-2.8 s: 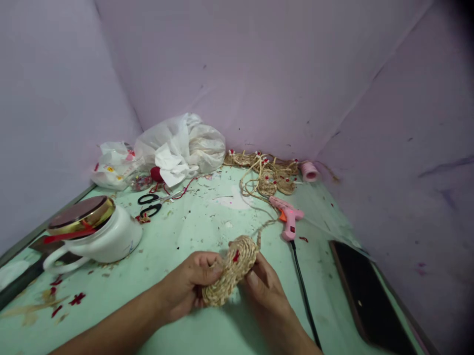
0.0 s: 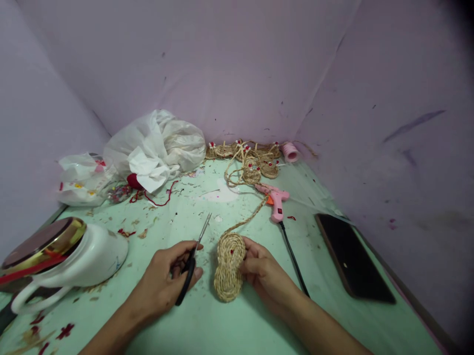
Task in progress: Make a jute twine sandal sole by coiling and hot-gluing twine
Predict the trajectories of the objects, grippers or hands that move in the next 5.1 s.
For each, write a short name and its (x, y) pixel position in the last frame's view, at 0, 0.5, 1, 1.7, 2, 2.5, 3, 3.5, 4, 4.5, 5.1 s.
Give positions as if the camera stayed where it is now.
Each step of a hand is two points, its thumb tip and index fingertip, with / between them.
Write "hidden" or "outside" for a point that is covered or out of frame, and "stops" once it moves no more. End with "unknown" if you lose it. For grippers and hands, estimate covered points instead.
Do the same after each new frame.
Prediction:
coiled jute sandal sole: (230, 267) (228, 268) (223, 269) (223, 272) (239, 285) (241, 287) (243, 293) (248, 297) (247, 301) (247, 302) (250, 305)
black-handled scissors: (193, 258) (200, 260) (202, 263) (205, 264) (205, 271) (214, 282) (212, 288) (212, 294) stops
left hand: (201, 267)/(200, 252) (214, 276)/(212, 259) (217, 283)/(212, 256) (213, 288)/(215, 262) (210, 292)/(214, 272) (197, 305)/(217, 278) (201, 310)/(223, 293) (196, 320)/(214, 311) (199, 315)/(205, 320) (200, 315)/(210, 313) (202, 318)/(216, 320)
right hand: (240, 275)/(223, 240) (238, 274)/(224, 242) (237, 284)/(221, 244) (229, 260)/(223, 243) (231, 258)/(235, 253) (228, 275)/(230, 272) (228, 282)/(229, 282) (233, 292)/(234, 294) (231, 294)/(236, 292) (231, 292)/(232, 284) (232, 292)/(238, 290)

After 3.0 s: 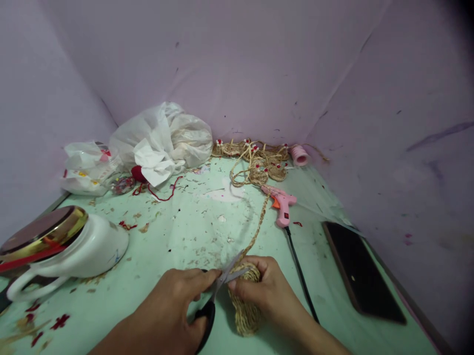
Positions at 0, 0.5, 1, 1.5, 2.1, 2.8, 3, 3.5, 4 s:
coiled jute sandal sole: (246, 300) (251, 304) (250, 308) (251, 310) (254, 313) (247, 307) (238, 289) (227, 282) (220, 268)
black-handled scissors: (215, 292) (215, 298) (215, 298) (215, 297) (216, 299) (215, 283) (174, 224) (165, 223) (165, 223)
left hand: (200, 313)/(223, 296) (195, 323)/(214, 315) (199, 319)/(204, 325) (200, 318)/(211, 318) (202, 322)/(215, 324) (212, 296)/(213, 302) (171, 235)/(172, 221) (223, 302)/(234, 272) (201, 275)/(221, 262)
right hand: (231, 287)/(232, 286) (235, 297)/(237, 299) (233, 299)/(239, 298) (234, 298)/(235, 288) (236, 298)/(241, 296) (230, 292)/(234, 286) (231, 277)/(233, 272) (232, 287)/(234, 276) (236, 266)/(240, 222)

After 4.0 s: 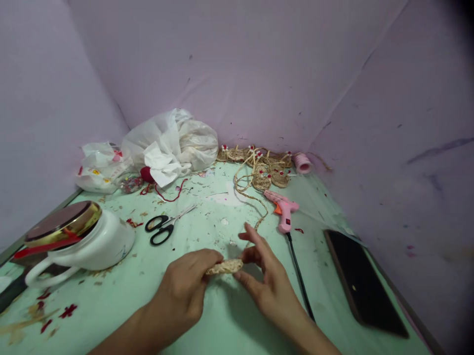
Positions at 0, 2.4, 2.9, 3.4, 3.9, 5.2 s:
coiled jute sandal sole: (222, 267) (206, 249) (207, 248) (207, 247) (207, 245) (205, 239)
pink hot glue gun: (284, 208) hidden hidden hidden (267, 273) (278, 264)
left hand: (204, 273)/(224, 261) (188, 255)/(208, 241) (188, 254)/(208, 240) (188, 254)/(208, 240) (192, 249)/(208, 239) (198, 248)/(208, 239)

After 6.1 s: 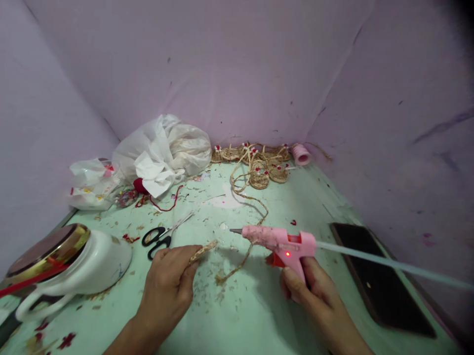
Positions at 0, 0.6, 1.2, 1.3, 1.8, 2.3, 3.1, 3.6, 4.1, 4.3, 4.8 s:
coiled jute sandal sole: (202, 251) (208, 262) (217, 283) (217, 285) (228, 284) (228, 286) (229, 290) (227, 291) (195, 270) (215, 278) (229, 271)
pink hot glue gun: (283, 247) (263, 201) stops
left hand: (195, 263)/(206, 250) (189, 275)/(208, 255) (204, 295)/(208, 251) (211, 286)/(210, 254) (232, 293)/(234, 289) (238, 291)/(233, 298) (236, 292)/(231, 303) (233, 293)/(230, 308) (205, 293)/(206, 259) (219, 294)/(221, 269) (214, 284)/(207, 275)
right hand: (284, 265)/(277, 265) (263, 205)/(265, 206) (242, 279)/(231, 275) (243, 281)/(234, 279) (251, 284)/(246, 285) (251, 281)/(244, 282) (251, 279)/(245, 283) (247, 284)/(241, 285) (261, 252)/(254, 244) (246, 289)/(232, 270) (244, 278)/(241, 273)

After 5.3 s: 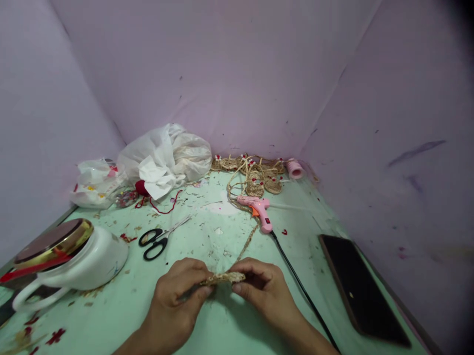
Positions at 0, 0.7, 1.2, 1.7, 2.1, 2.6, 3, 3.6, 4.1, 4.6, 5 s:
coiled jute sandal sole: (221, 280) (224, 280) (228, 269) (228, 269) (228, 270) (221, 323) (227, 295) stops
length of braided jute twine: (250, 239) (250, 239) (250, 239) (250, 239) (250, 239) (250, 239) (250, 239) (233, 241) (226, 234) (221, 234) (219, 197)
left hand: (206, 283)/(215, 283) (204, 285)/(217, 282) (218, 304)/(226, 290) (220, 280)/(215, 288) (226, 293)/(219, 291) (219, 287)/(221, 281) (204, 269)/(206, 273) (194, 257)/(199, 258) (170, 236)/(174, 232) (185, 231)/(188, 236) (184, 233)/(185, 243)
right hand: (230, 290)/(230, 278) (233, 286)/(232, 278) (228, 292)/(220, 269) (234, 286)/(230, 258) (235, 272)/(232, 274) (216, 313)/(220, 298) (256, 284)/(266, 303) (237, 276)/(242, 286) (251, 258)/(249, 260) (238, 241)/(233, 239) (196, 232)/(184, 235)

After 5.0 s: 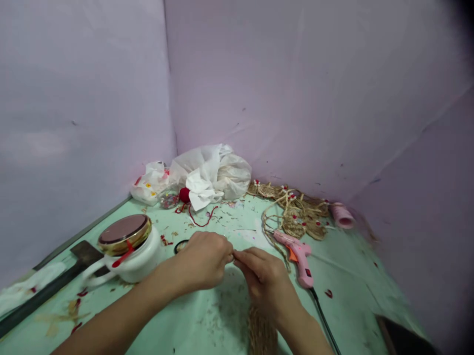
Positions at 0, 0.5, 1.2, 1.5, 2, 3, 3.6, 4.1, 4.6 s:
length of braided jute twine: (267, 229) (267, 222) (288, 260) (289, 255) (291, 246) (272, 277) (279, 284) (280, 280) (273, 277)
strand of red yarn: (204, 224) (210, 214) (218, 201) (232, 191) (252, 212) (255, 238) (256, 247) (260, 242) (257, 247)
left hand: (226, 256)/(223, 266) (215, 208)/(215, 213) (212, 205)/(212, 208) (224, 195)/(222, 201) (246, 212)/(233, 219) (252, 241)/(254, 232) (248, 245)/(248, 253) (250, 238)/(248, 248) (250, 245)/(247, 253)
right hand: (238, 260)/(225, 258) (270, 233)/(266, 239) (208, 290)/(203, 277) unknown

